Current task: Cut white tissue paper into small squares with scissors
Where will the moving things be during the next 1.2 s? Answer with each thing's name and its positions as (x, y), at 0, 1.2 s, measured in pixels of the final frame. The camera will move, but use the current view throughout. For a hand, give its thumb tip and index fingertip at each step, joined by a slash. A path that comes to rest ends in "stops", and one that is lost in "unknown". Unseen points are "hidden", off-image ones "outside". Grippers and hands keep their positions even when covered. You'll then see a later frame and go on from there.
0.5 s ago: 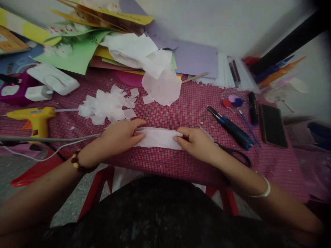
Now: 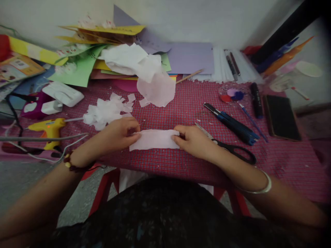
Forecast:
wide white tissue paper strip: (155, 140) (164, 113)
left hand: (140, 134)/(136, 137) (152, 90)/(153, 88)
right hand: (173, 137)/(176, 142) (181, 120)/(184, 124)

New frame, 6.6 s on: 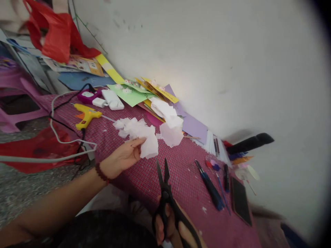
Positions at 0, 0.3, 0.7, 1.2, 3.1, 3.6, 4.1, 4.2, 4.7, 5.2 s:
black-handled scissors: (181, 195) (162, 190) (158, 184) (158, 185) (161, 178) (176, 199) (174, 204) (177, 205) (172, 196) (169, 192)
wide white tissue paper strip: (148, 143) (147, 144) (143, 146) (146, 147) (151, 160) (142, 145) (150, 143) (151, 144) (146, 148) (137, 145)
left hand: (146, 140)/(146, 136) (146, 142)/(144, 137) (144, 151)/(143, 143) (146, 153)/(145, 144) (150, 165)/(152, 166) (142, 145)/(142, 140) (151, 146)/(150, 141) (151, 148)/(149, 142) (148, 153)/(147, 149) (145, 149)/(144, 144)

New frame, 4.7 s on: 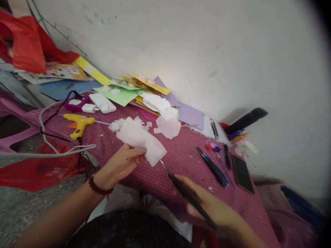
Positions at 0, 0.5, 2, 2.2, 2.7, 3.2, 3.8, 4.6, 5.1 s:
black-handled scissors: (178, 184) (172, 181) (169, 178) (168, 177) (170, 182) (168, 178) (168, 177) (165, 177) (168, 170)
wide white tissue paper strip: (145, 144) (136, 143) (147, 146) (145, 146) (145, 147) (150, 152) (152, 155) (155, 166) (143, 163)
left hand: (149, 149)/(147, 144) (144, 145)/(143, 141) (152, 152)/(151, 144) (151, 152)/(151, 144) (143, 146)/(142, 137) (148, 151)/(147, 141) (152, 155)/(151, 145) (153, 155)/(154, 155) (151, 154)/(150, 154)
right hand: (182, 211)/(170, 178) (180, 204)/(168, 176) (171, 193)/(165, 178) (170, 192)/(165, 178) (170, 196)/(167, 177) (171, 196)/(168, 181) (170, 191)/(166, 179) (168, 190)/(164, 177) (172, 180)/(168, 174)

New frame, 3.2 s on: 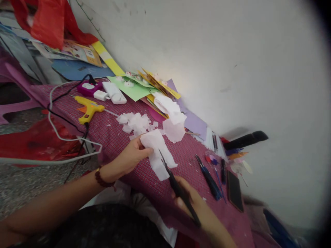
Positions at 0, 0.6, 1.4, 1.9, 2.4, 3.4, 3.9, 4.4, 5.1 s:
black-handled scissors: (174, 183) (173, 181) (171, 181) (174, 174) (174, 178) (202, 177) stops
wide white tissue paper strip: (158, 153) (159, 156) (160, 167) (148, 162) (144, 152) (153, 167) (160, 161) (158, 173) (160, 165)
left hand: (157, 151)/(156, 141) (160, 156)/(159, 146) (160, 156)/(160, 156) (158, 155)/(156, 155) (153, 152)/(153, 153) (160, 173)/(167, 161) (161, 164)/(163, 157) (165, 177)/(161, 171) (154, 157)/(147, 161)
right hand: (174, 200)/(168, 184) (172, 194)/(166, 182) (171, 194)/(165, 179) (176, 185)/(169, 178) (172, 192)/(170, 169) (164, 167)/(158, 167) (165, 166)/(166, 167) (168, 163)/(168, 165) (176, 158)/(176, 163)

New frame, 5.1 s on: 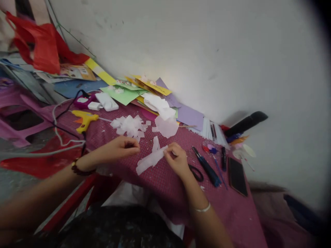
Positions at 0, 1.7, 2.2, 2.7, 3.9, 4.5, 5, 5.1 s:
black-handled scissors: (194, 172) hidden (193, 167) (163, 155) (157, 139) (155, 145) (157, 141) (158, 141)
wide white tissue paper strip: (151, 160) (125, 151) (127, 143) (130, 132) (126, 131) (132, 132) (131, 130) (130, 127)
left hand: (140, 153)/(136, 157) (128, 150)/(128, 148) (128, 149)/(131, 145) (132, 132)/(132, 139) (130, 128)/(129, 132) (138, 131)/(138, 132) (130, 131)/(128, 134) (129, 127)/(126, 131)

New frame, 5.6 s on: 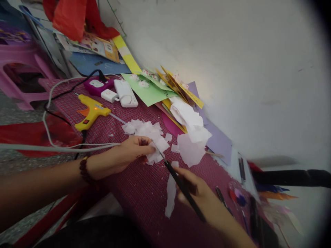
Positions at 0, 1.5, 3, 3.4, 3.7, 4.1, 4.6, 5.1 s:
black-handled scissors: (176, 178) (230, 206) (217, 203) (219, 208) (221, 190) stops
narrow white tissue paper strip: (171, 191) (174, 188) (184, 198) (202, 189) (200, 207) (221, 218) (208, 214) (193, 204)
thin white tissue paper strip: hidden hidden hidden hidden hidden (194, 183) (191, 171) (191, 171)
left hand: (158, 152)/(151, 155) (189, 169)/(171, 171) (201, 203)/(192, 192) (218, 197)/(210, 192) (214, 211)/(204, 206) (194, 183)/(190, 185) (208, 218)/(209, 217) (205, 210)/(197, 206)
right hand: (174, 198)/(167, 170) (228, 219)/(212, 211) (209, 207)/(209, 188) (215, 210)/(213, 191) (228, 223)/(215, 211) (243, 216)/(237, 220) (216, 215)/(215, 218) (219, 207)/(216, 212)

